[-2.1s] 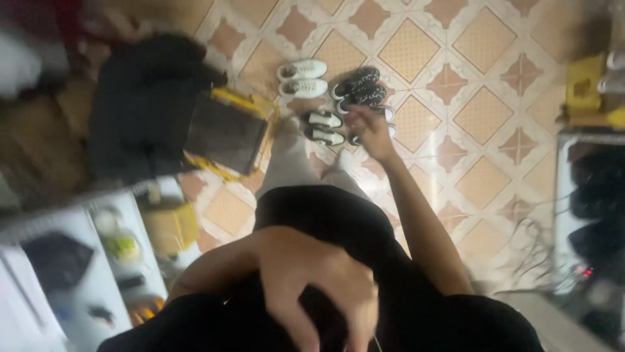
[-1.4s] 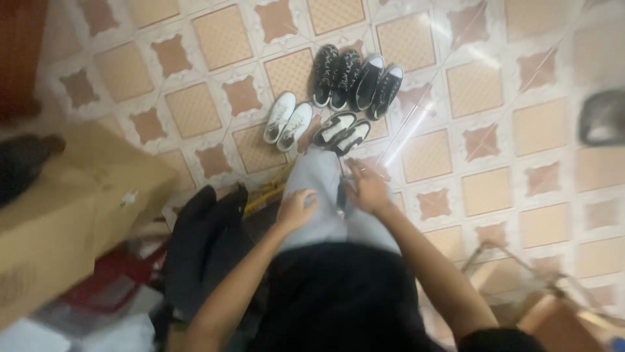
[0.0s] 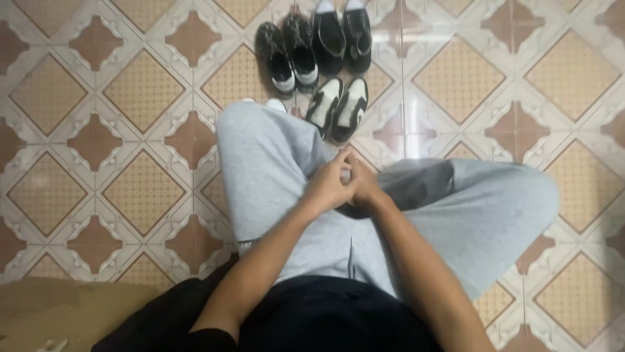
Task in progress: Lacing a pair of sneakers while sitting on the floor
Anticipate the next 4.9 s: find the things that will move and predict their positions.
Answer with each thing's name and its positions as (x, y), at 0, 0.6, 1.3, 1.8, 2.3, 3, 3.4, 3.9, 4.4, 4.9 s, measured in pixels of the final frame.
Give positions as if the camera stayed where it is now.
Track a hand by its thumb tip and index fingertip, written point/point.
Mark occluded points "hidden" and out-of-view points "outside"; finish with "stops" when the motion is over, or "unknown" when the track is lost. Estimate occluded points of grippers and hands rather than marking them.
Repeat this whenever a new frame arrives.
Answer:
black and white sneaker: (324, 106) (324, 106) (324, 106) (327, 96) (389, 102) (435, 117) stops
black and white sneaker: (350, 110) (351, 97) (352, 97) (353, 99) (420, 98) (473, 127) stops
black star-patterned sneaker: (275, 59) (275, 59) (275, 59) (275, 59) (275, 59) (275, 59) (274, 54) (276, 59) (309, 113) (329, 132)
black star-patterned sneaker: (301, 51) (301, 51) (301, 51) (301, 51) (301, 51) (301, 51) (300, 51) (304, 52) (341, 108) (363, 132)
left hand: (365, 176)/(352, 148) (378, 172)/(379, 159) (379, 177)/(382, 163) (379, 170)/(381, 154) (383, 177)/(386, 161) (354, 74)/(350, 65) (310, 81)/(312, 64) (323, 84)/(309, 76) (359, 145)/(349, 138) (380, 174)/(364, 170)
right hand: (337, 179)/(343, 143) (332, 136)/(339, 122) (339, 135)/(342, 122) (324, 131)/(329, 123) (389, 135)/(401, 123) (391, 129)/(408, 125) (336, 143)/(342, 141) (432, 140)/(435, 127) (471, 192)/(479, 186) (475, 192)/(481, 188)

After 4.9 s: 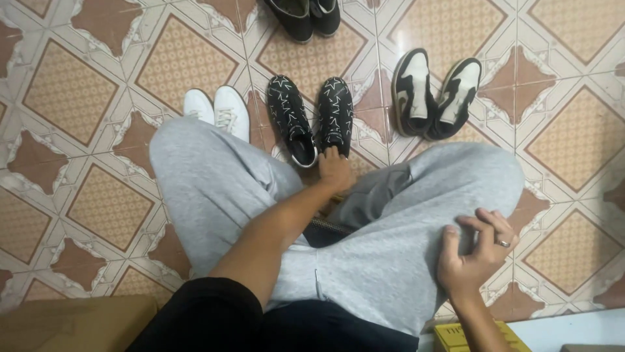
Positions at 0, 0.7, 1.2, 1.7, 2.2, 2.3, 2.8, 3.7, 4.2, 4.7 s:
black star-patterned sneaker: (335, 115) (335, 120) (339, 125) (346, 125) (343, 131) (344, 131) (341, 125) (340, 149) stops
black shoelace: hidden hidden hidden hidden hidden hidden hidden outside outside (386, 277)
left hand: (356, 169)/(339, 164) (353, 170)/(341, 161) (350, 175)/(336, 166) (351, 176)/(340, 166) (344, 179)/(337, 171) (344, 186)/(338, 172) (354, 166)/(345, 154) outside outside (64, 260)/(66, 258)
right hand: (454, 224)/(462, 218) (451, 236)/(461, 239) (450, 247)/(456, 251) (468, 240)/(471, 244) (438, 279)/(450, 280) (443, 275)/(454, 277) (482, 267)/(488, 269) outside outside unknown

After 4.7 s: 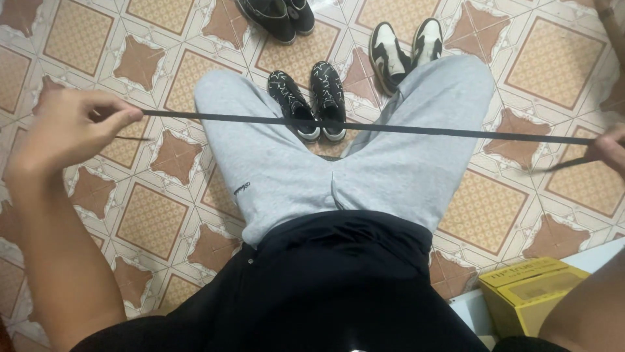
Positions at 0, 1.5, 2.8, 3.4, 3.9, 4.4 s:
black shoelace: (369, 127) (341, 169) (338, 188) (305, 187) (293, 197) (306, 194)
left hand: (139, 112)/(139, 120) (169, 175)/(166, 179) (109, 147)/(113, 151) (277, 67)/(289, 74) (272, 69)/(286, 77) (276, 74)/(290, 78)

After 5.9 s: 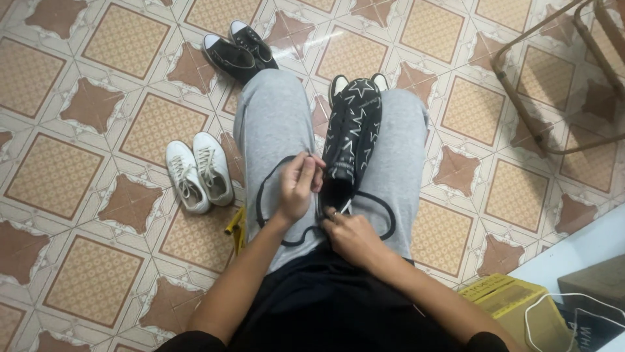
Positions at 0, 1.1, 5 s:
black star-patterned sneaker: (351, 143) (349, 149) (329, 134)
black shoelace: (301, 241) (302, 263) (325, 199)
left hand: (309, 158)/(323, 167) (338, 188)/(350, 199) (171, 142)/(185, 126)
right hand: (333, 231)/(326, 229) (341, 247)/(338, 248) (440, 120)/(434, 120)

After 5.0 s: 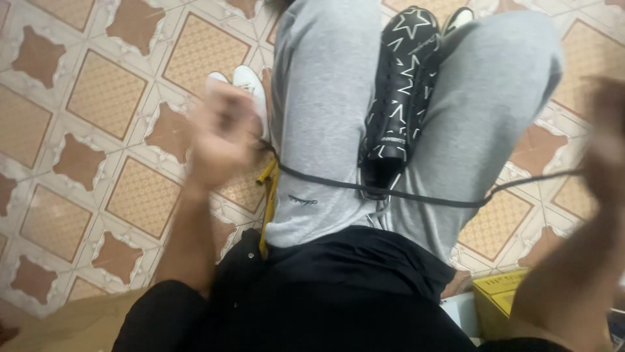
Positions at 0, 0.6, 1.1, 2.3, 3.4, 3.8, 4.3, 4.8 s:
black star-patterned sneaker: (398, 100) (398, 100) (398, 100) (402, 102) (420, 79) (430, 72) (428, 73) (424, 77)
black shoelace: (386, 193) (409, 194) (388, 190) (392, 192) (391, 196) (374, 185) (376, 178) (374, 179)
left hand: (206, 97)/(224, 76) (392, 152)/(395, 134) (370, 65)/(368, 74) (386, 52)/(392, 54) (388, 73)/(381, 63) (402, 79)/(397, 79) (389, 79)/(397, 81) (397, 75)/(387, 76)
right hand: (579, 103)/(571, 102) (451, 60)/(457, 73) (443, 55)/(457, 69) (427, 79)/(435, 58) (390, 91)/(401, 96) (396, 96)/(404, 103) stops

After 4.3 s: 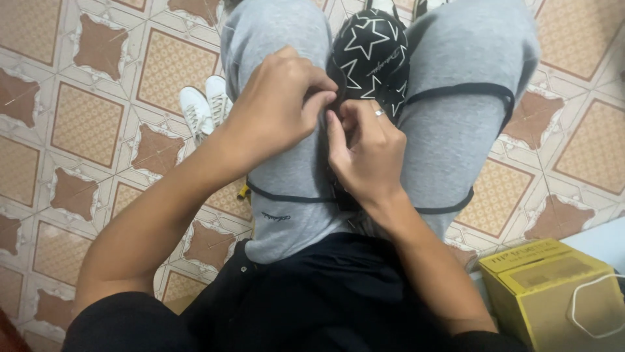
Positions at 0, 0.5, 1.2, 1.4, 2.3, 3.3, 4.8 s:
black star-patterned sneaker: (369, 80) (368, 83) (376, 100) (380, 99) (380, 97) (381, 99) (367, 104)
black shoelace: (328, 200) (329, 199) (369, 202) stops
left hand: (325, 95)/(336, 94) (336, 87)/(327, 89) (382, 115)/(362, 87) (395, 115)/(367, 92) (393, 110)/(371, 99) (385, 96)/(383, 100) (354, 154)/(345, 152)
right hand: (337, 114)/(342, 123) (336, 114)/(345, 117) (430, 86)/(429, 88) (430, 75)/(432, 98) (408, 80)/(420, 77) (404, 83)/(413, 82) (402, 83)/(412, 86)

